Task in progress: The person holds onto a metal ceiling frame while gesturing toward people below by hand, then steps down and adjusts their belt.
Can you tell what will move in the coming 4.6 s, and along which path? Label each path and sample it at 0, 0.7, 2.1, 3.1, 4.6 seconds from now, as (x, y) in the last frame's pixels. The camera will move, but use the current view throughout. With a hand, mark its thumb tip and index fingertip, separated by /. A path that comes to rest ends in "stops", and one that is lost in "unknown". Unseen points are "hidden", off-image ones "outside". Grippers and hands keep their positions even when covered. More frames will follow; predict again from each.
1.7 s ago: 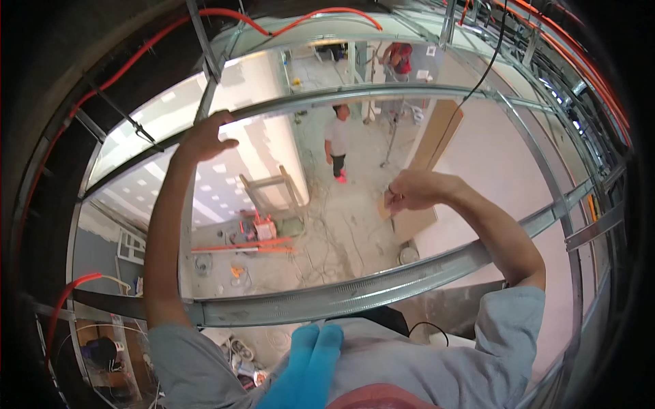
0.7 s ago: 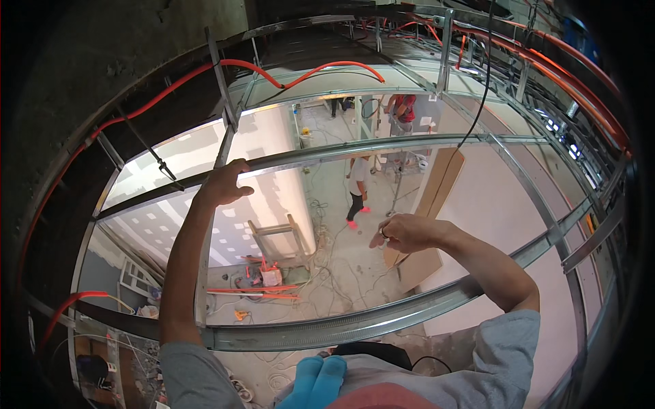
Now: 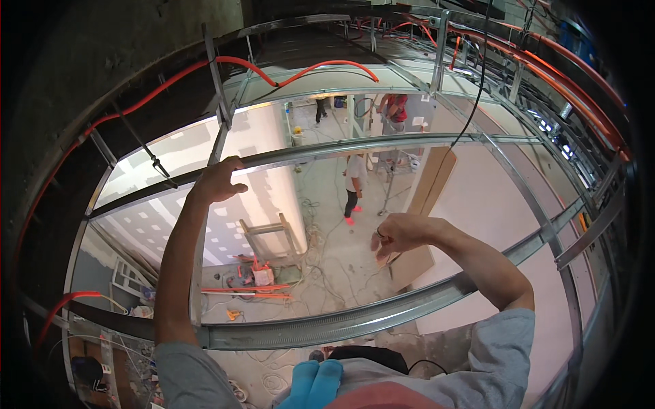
right hand: (384, 256)/(378, 247) (385, 256)/(384, 243) (372, 254)/(364, 241) (372, 257)/(365, 246) (382, 267)/(371, 252)

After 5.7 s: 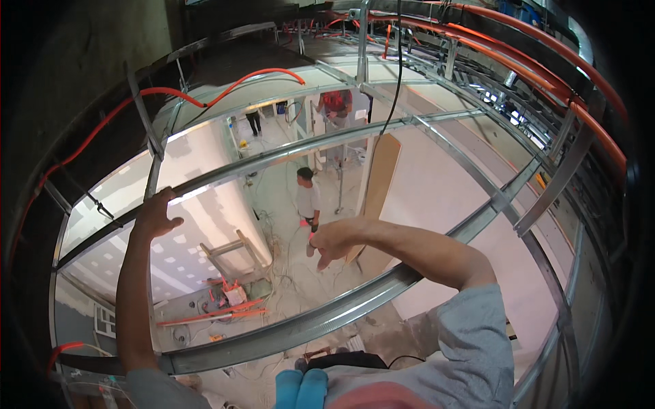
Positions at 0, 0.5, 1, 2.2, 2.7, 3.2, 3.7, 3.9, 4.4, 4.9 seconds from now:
right hand: (323, 268)/(313, 251) (326, 267)/(316, 253) (325, 267)/(311, 248) (325, 267)/(312, 251) (324, 260)/(314, 242) (343, 98)/(358, 94) (351, 163)/(359, 149) (354, 205)/(354, 190) (347, 218)/(353, 212) (347, 222)/(341, 206)

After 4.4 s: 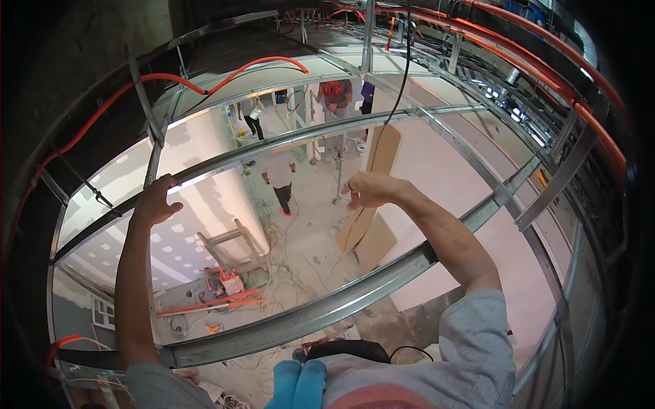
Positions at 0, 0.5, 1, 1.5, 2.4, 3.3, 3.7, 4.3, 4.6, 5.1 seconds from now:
right hand: (351, 208)/(357, 201) (351, 211)/(346, 195) (352, 214)/(348, 197) (350, 215)/(344, 202) (352, 220)/(345, 204) (355, 223)/(350, 207) (354, 221)/(349, 207) (353, 219)/(350, 208) (356, 221)/(357, 209) (357, 225)/(352, 211)

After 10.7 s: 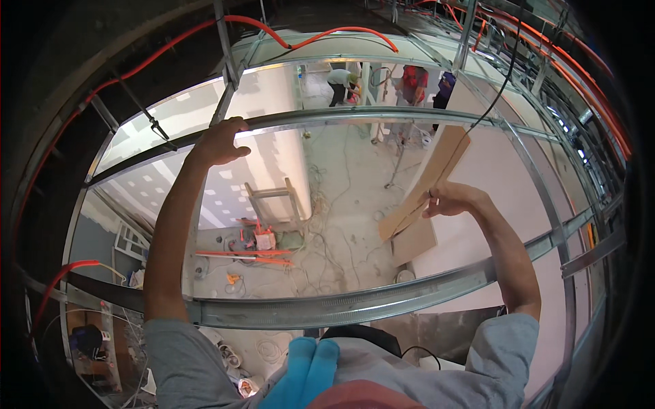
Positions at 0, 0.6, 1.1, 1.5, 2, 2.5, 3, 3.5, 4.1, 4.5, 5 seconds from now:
left hand: (247, 153)/(245, 131) (232, 147)/(239, 122) (228, 144)/(234, 119) (229, 141)/(234, 119) (242, 143)/(242, 119) unknown
right hand: (425, 217)/(420, 203) (422, 212)/(421, 196) (424, 198)/(427, 189) (425, 192)/(441, 195) (429, 193)/(438, 185) (423, 185)/(433, 172) (424, 186)/(434, 173) (423, 183)/(434, 169) (420, 181)/(430, 168) (422, 180)/(431, 164) (420, 178)/(429, 157)

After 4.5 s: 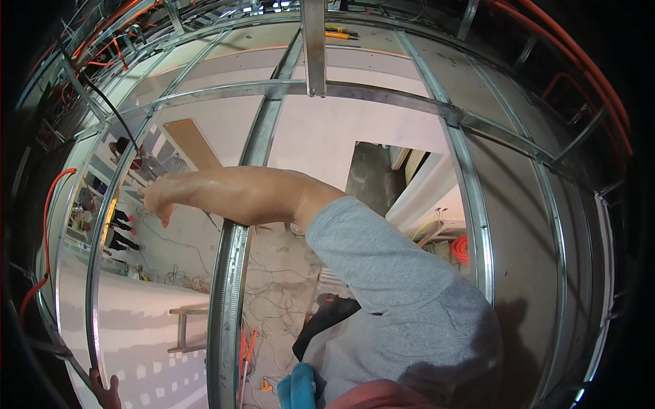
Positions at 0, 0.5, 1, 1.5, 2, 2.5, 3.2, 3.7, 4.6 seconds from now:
right hand: (169, 226)/(162, 206) (168, 227)/(156, 204) (170, 225)/(164, 206) (169, 223)/(162, 205) (172, 229)/(169, 212) (175, 227)/(166, 210) (181, 226)/(173, 202) (181, 224)/(178, 208) (182, 222)/(174, 208)

